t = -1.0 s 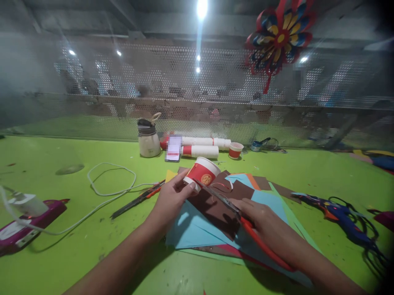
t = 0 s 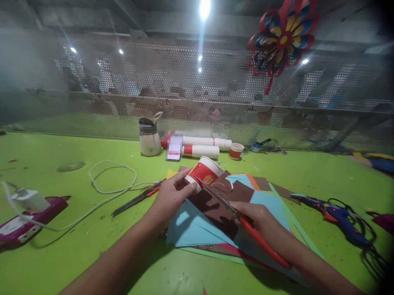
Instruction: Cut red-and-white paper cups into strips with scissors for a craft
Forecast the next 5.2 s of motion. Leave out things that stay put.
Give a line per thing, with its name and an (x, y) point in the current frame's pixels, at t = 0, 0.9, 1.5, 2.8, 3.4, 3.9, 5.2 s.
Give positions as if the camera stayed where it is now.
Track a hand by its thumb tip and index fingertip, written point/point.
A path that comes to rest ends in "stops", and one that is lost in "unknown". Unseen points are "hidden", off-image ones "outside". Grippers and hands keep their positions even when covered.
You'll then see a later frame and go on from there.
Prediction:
left hand: (200, 184)/(197, 167) (197, 179)/(203, 174) (201, 181)/(200, 174) (198, 181)/(192, 177) (200, 183)/(193, 177) (193, 178)/(194, 179) (196, 179)/(194, 175)
right hand: (230, 221)/(216, 214) (232, 222)/(223, 222) (231, 220)/(219, 216) (232, 221)/(217, 209) (229, 222)/(215, 210) (234, 223)/(219, 217) (233, 221)/(224, 225)

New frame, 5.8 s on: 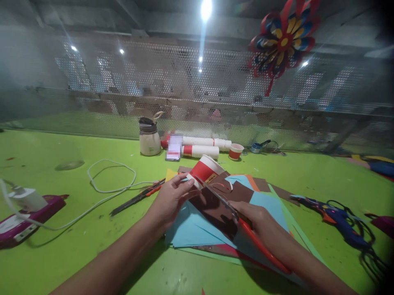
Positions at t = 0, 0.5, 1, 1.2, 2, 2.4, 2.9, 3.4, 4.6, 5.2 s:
right hand: (230, 220)/(218, 215) (232, 219)/(230, 227) (230, 222)/(221, 223) (227, 220)/(220, 223) (231, 220)/(222, 224) (233, 221)/(220, 220) (233, 221)/(218, 216) (231, 222)/(217, 215) (233, 223)/(219, 218) (234, 225)/(222, 223)

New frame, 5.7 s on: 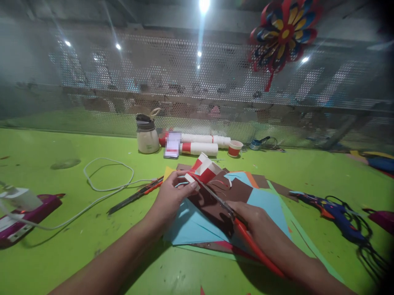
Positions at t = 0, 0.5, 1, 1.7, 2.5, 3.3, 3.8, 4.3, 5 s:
red-and-yellow-handled scissors: (237, 220) (236, 221) (235, 219) (232, 217) (235, 217) (235, 217) (234, 218) (255, 207) (236, 211)
red-and-white paper cup: (201, 171) (196, 173) (198, 180) (183, 180) (183, 177) (192, 184) (192, 183) (193, 179) (193, 173)
red-and-white paper cup wall band: hidden hidden hidden (195, 176) (230, 150) (234, 156) stops
left hand: (200, 183)/(192, 175) (200, 182)/(192, 175) (204, 187)/(197, 177) (184, 174)/(178, 171) (186, 172)/(184, 169) (196, 182)/(193, 171) (193, 179)/(192, 168) (198, 186)/(193, 167) (193, 171)/(193, 164)
right hand: (233, 220)/(220, 217) (233, 221)/(226, 224) (235, 220)/(224, 220) (238, 218)/(237, 215) (230, 148)/(231, 145) (232, 160)/(234, 155) (249, 235)/(230, 208) (244, 213)/(236, 193) (217, 210)/(218, 205)

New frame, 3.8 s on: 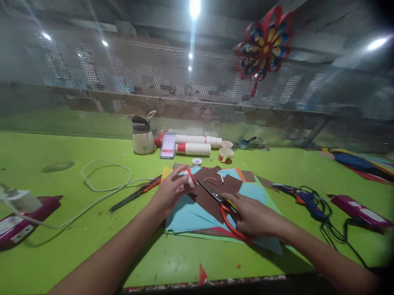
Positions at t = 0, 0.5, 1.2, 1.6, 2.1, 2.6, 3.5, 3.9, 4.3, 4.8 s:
red-and-yellow-handled scissors: (226, 206) (242, 194) (228, 198) (223, 192) (223, 193) (222, 195) (222, 197) (222, 197) (222, 196) (225, 190)
red-and-white paper cup: (190, 179) (191, 174) (190, 170) (191, 173) (190, 173) (189, 173) (187, 172) stops
left hand: (191, 175)/(189, 165) (195, 179)/(190, 164) (190, 168)/(190, 162) (190, 172)/(189, 166) (187, 172)/(189, 164) (188, 174)/(188, 165) (185, 172)/(188, 165) (185, 171)/(188, 163) (182, 170)/(186, 165) (179, 168)/(187, 164)
right hand: (238, 220)/(223, 199) (234, 201)/(227, 186) (211, 200)/(213, 196) (212, 202)/(211, 191) (213, 201)/(211, 189) (211, 204)/(212, 192) (212, 205)/(212, 191) (214, 204)/(212, 191) (215, 204)/(213, 190) (215, 198)/(214, 192)

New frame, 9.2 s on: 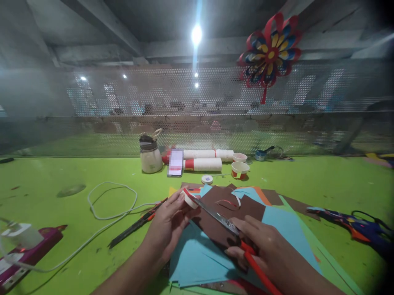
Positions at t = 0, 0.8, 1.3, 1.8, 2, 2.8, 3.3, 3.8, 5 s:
red-and-yellow-handled scissors: (240, 239) (242, 242) (244, 243) (247, 245) (251, 247) (246, 245) stops
left hand: (187, 195)/(192, 186) (190, 195)/(192, 184) (189, 193)/(191, 185) (189, 194)/(189, 182) (190, 194)/(187, 182) (190, 195)/(190, 184) (190, 195)/(190, 182) (193, 197)/(193, 185) (195, 200)/(196, 187)

